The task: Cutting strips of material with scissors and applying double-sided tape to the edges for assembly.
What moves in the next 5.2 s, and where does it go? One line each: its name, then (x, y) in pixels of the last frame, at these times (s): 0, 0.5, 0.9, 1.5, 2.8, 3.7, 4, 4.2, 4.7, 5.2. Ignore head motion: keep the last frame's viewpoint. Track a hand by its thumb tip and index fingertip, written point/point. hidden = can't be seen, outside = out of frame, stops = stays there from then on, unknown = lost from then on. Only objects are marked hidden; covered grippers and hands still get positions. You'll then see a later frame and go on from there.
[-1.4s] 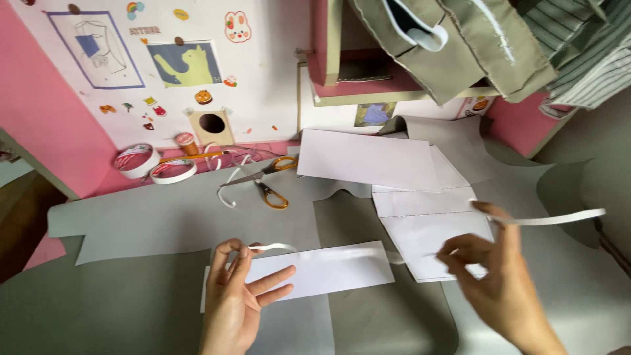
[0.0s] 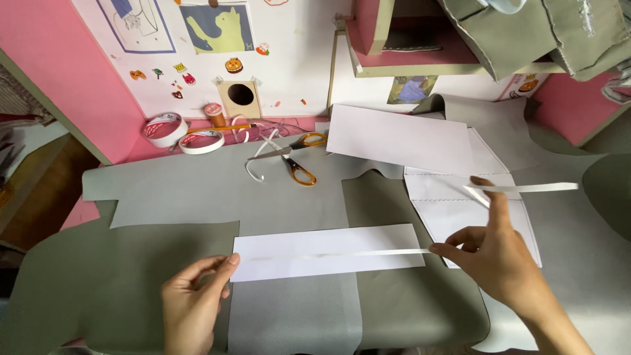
long double-sided tape strip: (335, 254) (327, 263) (322, 268) (324, 269) (322, 271) (324, 271) stops
long double-sided tape strip: (523, 187) (482, 198) (471, 197) (471, 195) (466, 192) (451, 172) (498, 208) (451, 221) (420, 245) (418, 241)
left hand: (235, 258)/(232, 259) (238, 272)/(231, 276) (232, 275)/(229, 279) (231, 275)/(222, 276) (233, 276)/(225, 281) (233, 278)/(225, 280) (231, 275)/(222, 277) (231, 273)/(222, 275) (234, 276)/(229, 283) (236, 280)/(233, 287)
right hand: (433, 249)/(469, 191) (414, 262)/(442, 193) (413, 265)/(432, 192) (419, 266)/(426, 193) (413, 263)/(421, 192) (415, 267)/(422, 187) (432, 250)/(468, 178) (394, 298)/(448, 244) (363, 314)/(408, 259) (365, 314)/(406, 257)

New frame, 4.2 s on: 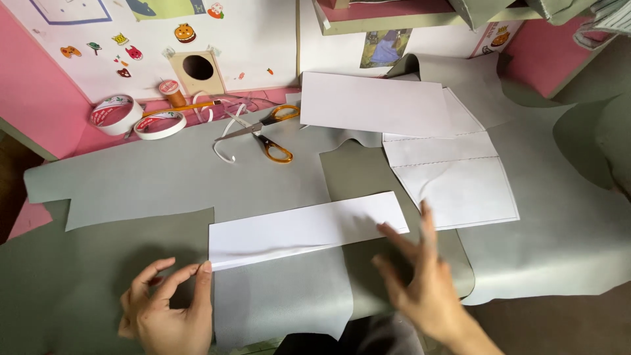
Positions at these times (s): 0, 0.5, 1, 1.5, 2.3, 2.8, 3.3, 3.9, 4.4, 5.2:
long double-sided tape strip: (430, 183) (401, 212) (398, 208) (399, 207) (409, 205) (408, 202) (371, 223) (457, 186) (482, 209) (412, 215)
left hand: (205, 263)/(196, 267) (209, 267)/(205, 274) (212, 270)/(211, 278) (212, 269)/(210, 277) (381, 278)/(359, 238) (244, 292)/(214, 260) (253, 296)/(231, 258) (248, 289)/(226, 259) (322, 249)/(313, 197) (363, 213)/(353, 231)
right hand: (378, 268)/(428, 208) (349, 288)/(390, 227) (350, 287)/(387, 225) (350, 286)/(386, 226) (367, 282)/(393, 227) (365, 280)/(393, 225) (325, 300)/(344, 241) (377, 257)/(426, 207) (431, 257)/(420, 219) (478, 220)/(470, 211)

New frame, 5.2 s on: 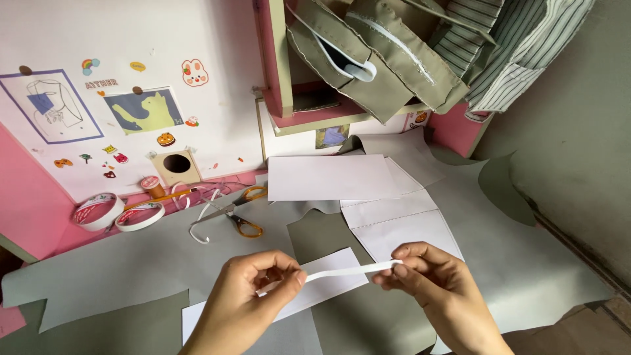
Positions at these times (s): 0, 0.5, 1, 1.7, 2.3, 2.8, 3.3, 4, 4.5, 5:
long double-sided tape strip: (347, 271) (336, 264) (341, 255) (280, 274) (276, 284) (279, 286) stops
left hand: (306, 274)/(300, 291) (283, 275)/(295, 267) (259, 297)/(259, 283) (192, 301)/(209, 291) (198, 301)/(189, 287) (199, 306)/(188, 290) (198, 303)/(186, 287) (198, 304)/(187, 291) stops
right hand: (400, 268)/(394, 262) (389, 265)/(387, 266) (433, 230)/(433, 233) (344, 248)/(349, 254) (337, 249)/(343, 255) (340, 249)/(345, 255) (341, 250)/(347, 254) (342, 250)/(347, 254) (341, 248)/(346, 252) (344, 248)/(358, 236)

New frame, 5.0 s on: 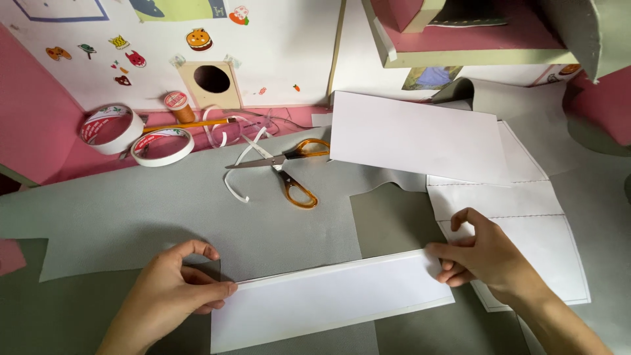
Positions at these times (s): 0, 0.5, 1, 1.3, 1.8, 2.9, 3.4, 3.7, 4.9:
long white paper strip: (330, 299) (330, 299) (330, 299) (330, 299) (330, 299) (330, 299) (330, 299) (330, 299) (110, 117)
left hand: (235, 288)/(221, 267) (233, 286)/(220, 267) (236, 282)/(217, 269) (234, 285)/(217, 272) (234, 284)/(216, 270) (237, 304)/(186, 306) (304, 304)/(253, 320) (299, 304)/(266, 281) (81, 258)/(154, 220)
right hand: (429, 247)/(451, 236) (382, 292)/(382, 249) (334, 317)/(358, 260) (334, 320)/(359, 262) (335, 323)/(359, 264) (340, 332)/(358, 273) (315, 347)/(334, 274) (385, 304)/(428, 254) (291, 203)/(290, 163)

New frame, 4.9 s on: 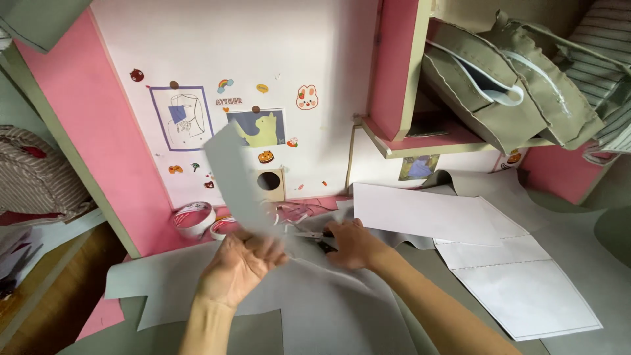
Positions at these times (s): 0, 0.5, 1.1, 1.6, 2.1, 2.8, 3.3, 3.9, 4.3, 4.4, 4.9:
long white paper strip: (242, 187) (281, 230) (315, 275) (317, 282) (317, 284) (302, 270) (301, 264) stops
orange-handled scissors: (323, 239) (348, 226) (397, 253) (392, 259) (391, 264) (399, 246) (388, 257) (388, 258) stops
short double-sided tape piece: hidden hidden hidden hidden hidden (382, 196) (360, 211) (357, 213) (353, 214) (353, 215) hidden
left hand: (233, 255)/(266, 239) (275, 228)/(268, 205) (321, 250)/(296, 269) (322, 256)/(294, 271) (321, 257)/(296, 274) (305, 245)/(306, 251) (299, 241)/(280, 263) (298, 241)/(293, 263) stops
right hand: (332, 257)/(327, 231) (355, 249)/(353, 239) (398, 269)/(380, 253) (390, 279)/(373, 256) (387, 282)/(374, 255) (401, 264)/(380, 246) (393, 279)/(372, 258) (392, 280)/(372, 257) (387, 283)/(370, 261) (386, 284)/(370, 260) (383, 287)/(371, 264)

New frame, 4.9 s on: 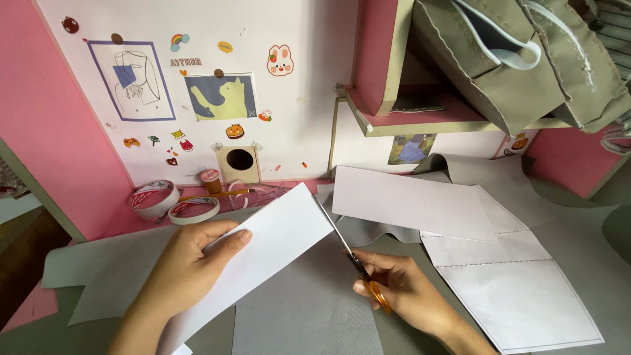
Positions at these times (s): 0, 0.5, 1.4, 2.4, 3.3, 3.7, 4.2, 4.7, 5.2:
long white paper strip: (246, 262) (267, 267) (324, 278) (324, 278) (304, 244) (276, 271) (264, 283) stops
orange-handled scissors: (353, 257) (378, 231) (409, 209) (408, 215) (421, 229) stops
short double-sided tape piece: hidden hidden (394, 169) (390, 182) (283, 215) (318, 234) (359, 283) (359, 279) (360, 286)
left hand: (247, 232)/(243, 256) (269, 244)/(265, 248) (367, 109)/(374, 117) (396, 155)/(385, 142) (304, 246)/(315, 238) (347, 278)/(348, 238) (354, 295)/(337, 263) (362, 301)/(341, 243) (360, 302)/(335, 236)
right hand: (353, 287)/(342, 259) (370, 257)/(382, 226) (401, 235)/(416, 214) (403, 241)/(414, 217) (409, 223)/(386, 236) (365, 275)/(351, 256) (357, 293)/(346, 273) (360, 278)/(355, 275) (359, 306)/(342, 278)

